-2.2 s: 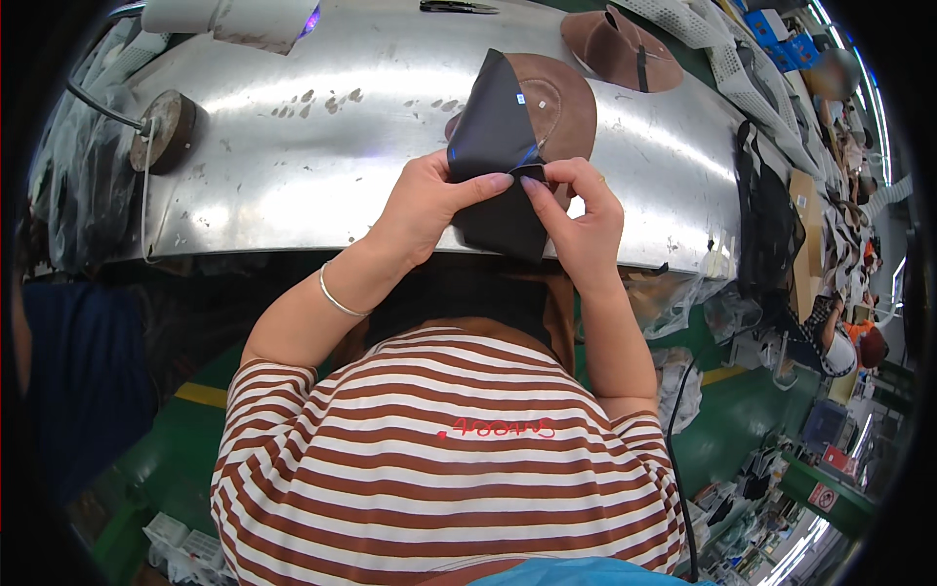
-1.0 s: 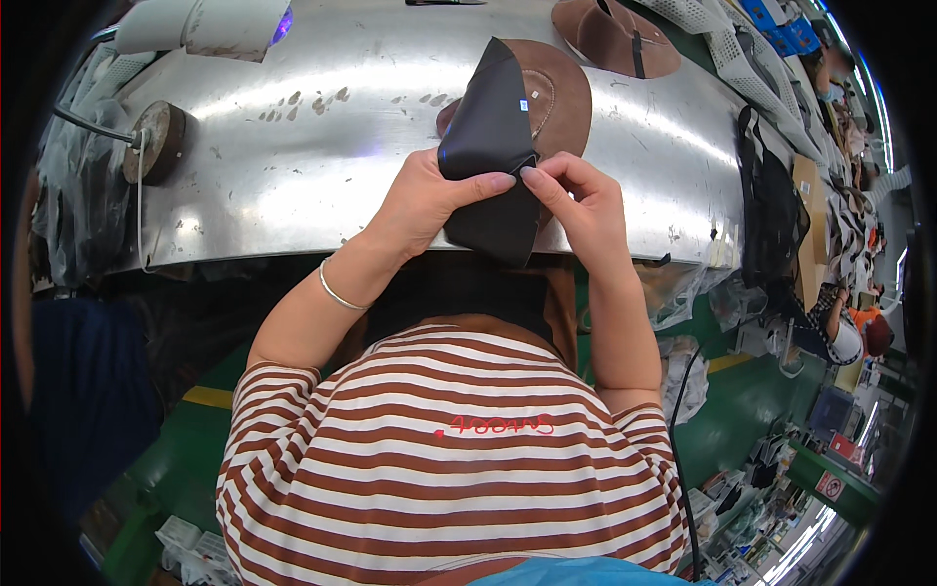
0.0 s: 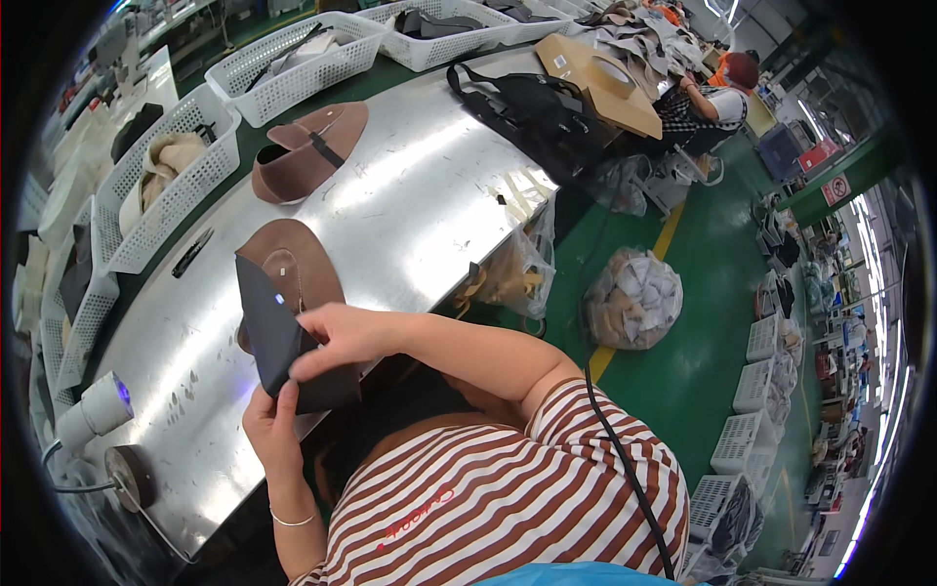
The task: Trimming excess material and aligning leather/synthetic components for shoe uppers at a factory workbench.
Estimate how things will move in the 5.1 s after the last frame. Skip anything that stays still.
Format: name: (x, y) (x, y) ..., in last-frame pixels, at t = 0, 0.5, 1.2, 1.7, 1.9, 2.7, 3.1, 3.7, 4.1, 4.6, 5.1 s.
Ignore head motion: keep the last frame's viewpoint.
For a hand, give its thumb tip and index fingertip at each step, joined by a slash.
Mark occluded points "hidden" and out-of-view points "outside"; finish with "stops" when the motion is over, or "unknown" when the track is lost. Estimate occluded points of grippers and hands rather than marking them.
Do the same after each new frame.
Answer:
brown shoe upper with black outer side: (290, 308) (297, 325) (313, 371) (221, 379) (192, 284) (267, 296) stops
long black adhesive tape with tan backing: (471, 281) (471, 281) (471, 281) (471, 281) (471, 281) (470, 279) (455, 334) (477, 377) (435, 360) (392, 410) (343, 424)
curled strip of tan backing paper: hidden hidden hidden hidden hidden (457, 313) (441, 306) (353, 285) (306, 313) (308, 427) (277, 438)
left hand: (287, 381)/(291, 376) (280, 387)/(284, 377) (284, 424)/(199, 415) (146, 354)/(178, 306) (123, 272)/(168, 206) (191, 376)/(155, 370) (429, 388)/(418, 353) (233, 380)/(242, 416) (361, 357)/(368, 343) (330, 391)/(339, 400) (282, 409)/(297, 410)
right hand: (293, 368)/(292, 362) (294, 376)/(322, 360) (270, 462)/(264, 422) (304, 429)/(271, 323) (330, 374)/(313, 350) (486, 295)/(488, 272) (432, 367)/(435, 360) (535, 344)/(531, 341) (561, 361)/(554, 346) (393, 394)/(394, 414) (416, 423)/(390, 389)

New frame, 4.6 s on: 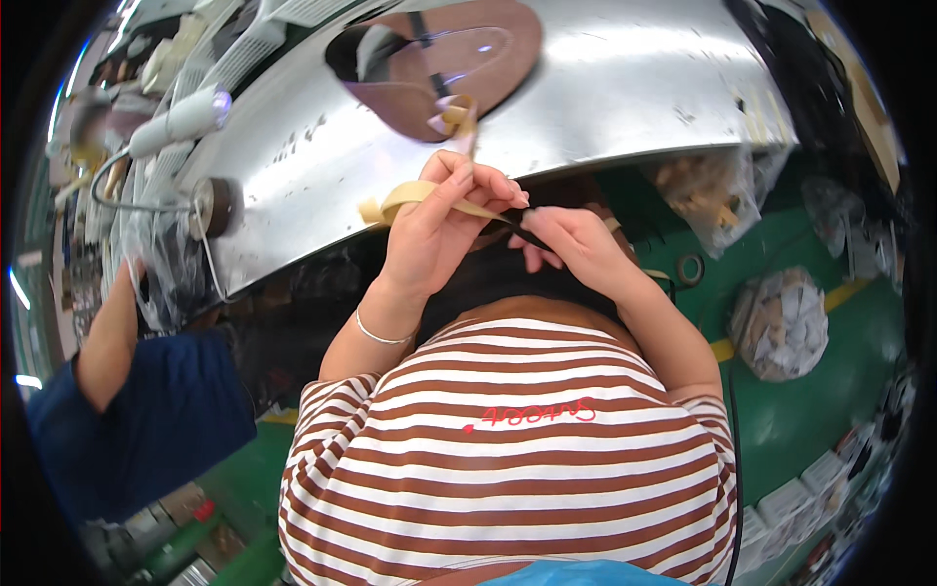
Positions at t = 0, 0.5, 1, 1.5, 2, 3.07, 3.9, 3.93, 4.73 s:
long black adhesive tape with tan backing: (520, 230) (454, 219) (478, 243) (458, 214) (471, 201) (586, 303) (593, 303) (596, 297) (605, 277)
curled strip of tan backing paper: (410, 198) (373, 202) (388, 242) (473, 188) (475, 226) (581, 228) (697, 210) (693, 202) hidden
left hand: (459, 169)/(465, 185) (396, 174)/(412, 181) (408, 249)/(408, 278) (461, 219)/(459, 201) (454, 195)/(452, 181) (473, 296)/(470, 296) (440, 319)/(421, 318) (432, 318)/(412, 319) (454, 285)/(430, 278)
right hand: (530, 222)/(518, 245) (535, 268)/(530, 217) (493, 235)/(482, 234) (488, 225)/(480, 218) (496, 184)/(470, 180) (618, 244)/(621, 227) (700, 188)/(704, 184) (705, 181)/(707, 177) (688, 162)/(690, 161)

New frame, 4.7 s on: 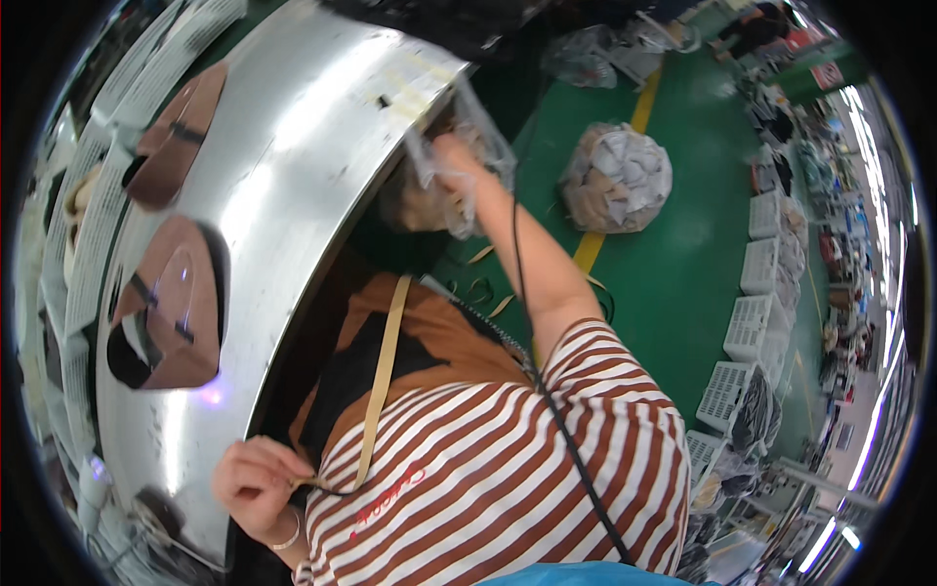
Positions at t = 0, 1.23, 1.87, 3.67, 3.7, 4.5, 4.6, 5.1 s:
brown shoe upper with black outer side: (167, 308) (167, 308) (167, 308) (182, 294) (181, 295) (101, 360) (149, 354) (148, 359)
black thread snips: hidden (82, 373) hidden (185, 365) (190, 363) (191, 358) stops
long black adhesive tape with tan backing: (384, 374) (238, 430) (238, 279) (241, 206) (248, 196) (237, 213) (230, 226) (221, 244)
left hand: (294, 472)/(278, 481) (232, 441)/(216, 437) (96, 291)/(91, 274) (179, 365)/(177, 351) (185, 360)/(183, 350) (142, 295)/(138, 293) (182, 313)/(179, 319) (200, 349)/(187, 351)
right hand: (427, 162)/(430, 159) (245, 424)/(234, 422) (245, 281)/(249, 282) (244, 217)/(243, 219) (249, 213)/(246, 214) (244, 223)/(246, 224) (237, 234)/(239, 235) (230, 252)/(233, 252)

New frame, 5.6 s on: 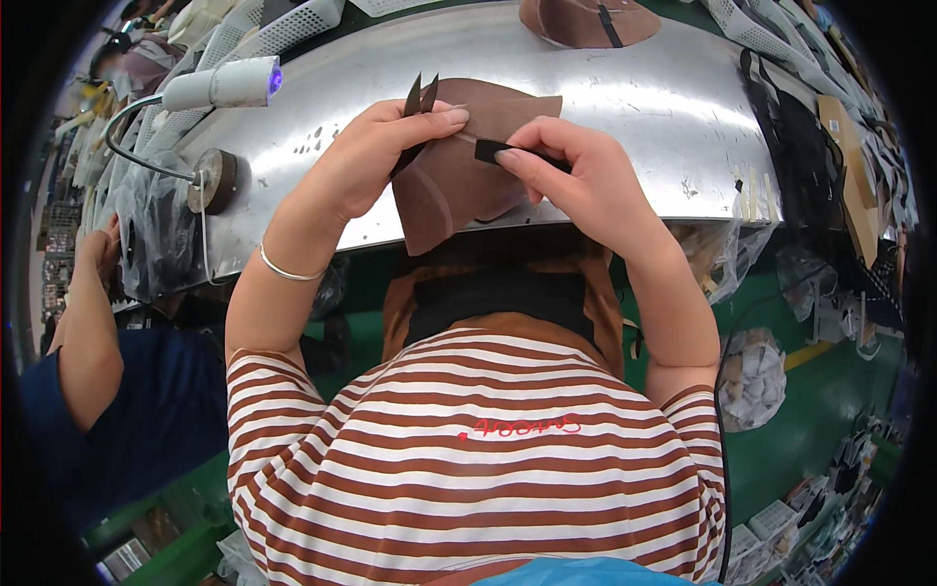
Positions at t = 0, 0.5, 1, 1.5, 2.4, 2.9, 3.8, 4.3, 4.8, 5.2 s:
brown shoe upper with black outer side: (466, 161) (466, 165) (467, 168) (468, 169) (464, 173) (471, 176) (468, 177) (472, 175) (470, 179) (465, 181)
black thread snips: (416, 111) (412, 118) (415, 122) (429, 139) (401, 132) (416, 141) (419, 139) (429, 153) (434, 155) (438, 150)
long black adhesive tape with tan backing: (498, 152) (481, 149) (482, 154) (497, 170) (523, 165) (519, 182) (518, 176) (522, 175) (506, 191) (503, 188)
left hand: (458, 110)/(467, 129) (447, 95)/(466, 133) (453, 102)/(473, 139) (474, 160)/(463, 174) (453, 155)/(447, 161) (468, 178)/(449, 176) (467, 173)/(462, 159) (482, 176)/(480, 171) (485, 182)/(483, 172) (486, 192)/(482, 170)
right hand: (510, 159)/(512, 165) (494, 155)/(504, 166) (493, 158)/(504, 171) (515, 177)/(524, 186) (590, 186)/(594, 177) (539, 203)/(531, 201) (540, 182)/(546, 184) (501, 184)/(503, 148) (525, 188)/(527, 189) (526, 186)/(526, 191)

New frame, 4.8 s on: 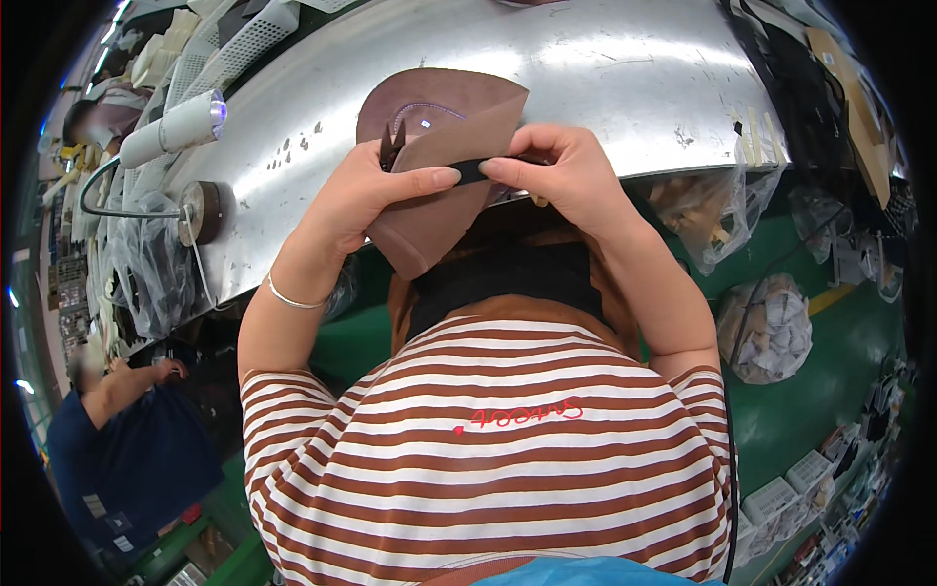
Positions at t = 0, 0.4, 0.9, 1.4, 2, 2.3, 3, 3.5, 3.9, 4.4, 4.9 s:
brown shoe upper with black outer side: (439, 164) (437, 167) (438, 168) (436, 169) (428, 165) (427, 167) (433, 171) (455, 159) (452, 163) (461, 167) (465, 167)
black thread snips: (389, 149) (397, 142) (390, 142) (388, 144) (381, 128) (328, 128) (404, 132) (435, 109) (431, 130) (423, 125) (428, 121)
long black adhesive tape with tan backing: (474, 171) (474, 168) (474, 166) (473, 162) (462, 148) (460, 148) (475, 159) (467, 171) (501, 157) (504, 147) (511, 141)
left hand: (447, 167)/(447, 156) (454, 177)/(449, 153) (448, 168)/(448, 151) (445, 154)/(447, 151) (423, 132)/(428, 143) (367, 124)/(360, 118) (447, 129)/(441, 140) (480, 115)/(479, 121) (461, 133)/(466, 137) (456, 146)/(454, 139) (458, 133)/(456, 133)
right hand: (495, 165)/(499, 164) (498, 162)/(501, 166) (496, 161)/(501, 167) (498, 158)/(498, 163) (495, 145)/(490, 148) (496, 137)/(495, 147) (491, 158)/(505, 154) (463, 203)/(484, 215) (492, 173)/(510, 155) (515, 147)/(540, 140) (518, 139)/(539, 138)

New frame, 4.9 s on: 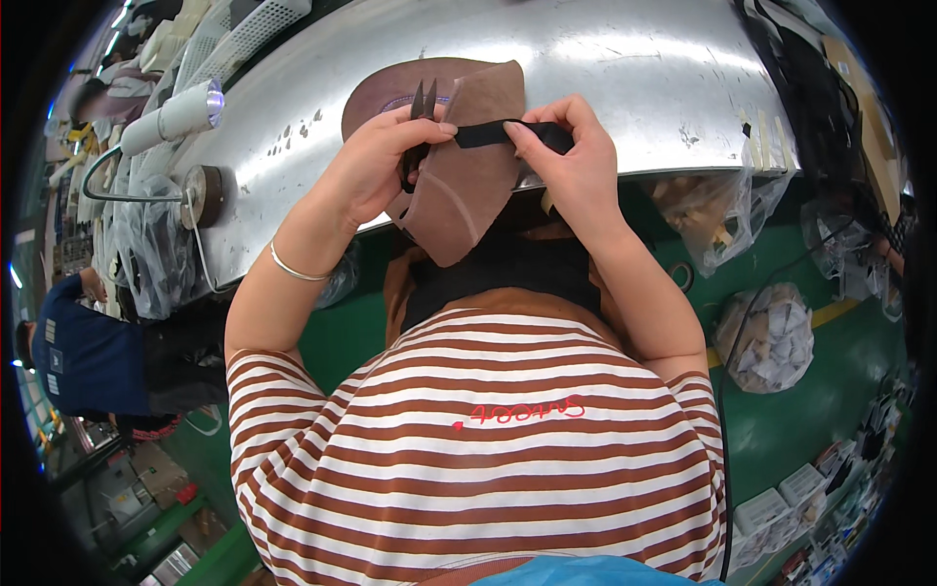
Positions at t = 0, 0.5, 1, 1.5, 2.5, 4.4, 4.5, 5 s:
brown shoe upper with black outer side: (457, 158) (449, 157) (451, 160) (446, 159) (458, 161) (453, 187) (454, 187) (451, 195)
black thread snips: (420, 111) (417, 112) (418, 108) (407, 110) (413, 115) (512, 94) (513, 92) (494, 87)
long black adhesive tape with tan backing: (505, 133) (507, 135) (514, 129) (513, 130) (484, 144) (526, 138) (527, 138) (554, 148)
left hand: (451, 124)/(449, 124) (463, 136)/(461, 120) (466, 138)/(471, 127) (458, 142)/(462, 129) (458, 145)/(469, 132) (486, 87)/(498, 84) (483, 82)/(497, 80) (521, 115)/(520, 114)
right hand: (511, 131)/(534, 130) (514, 136)/(534, 133) (533, 131)/(545, 123) (549, 127)/(544, 127) (510, 136)/(501, 119) (536, 145)/(542, 137) stops

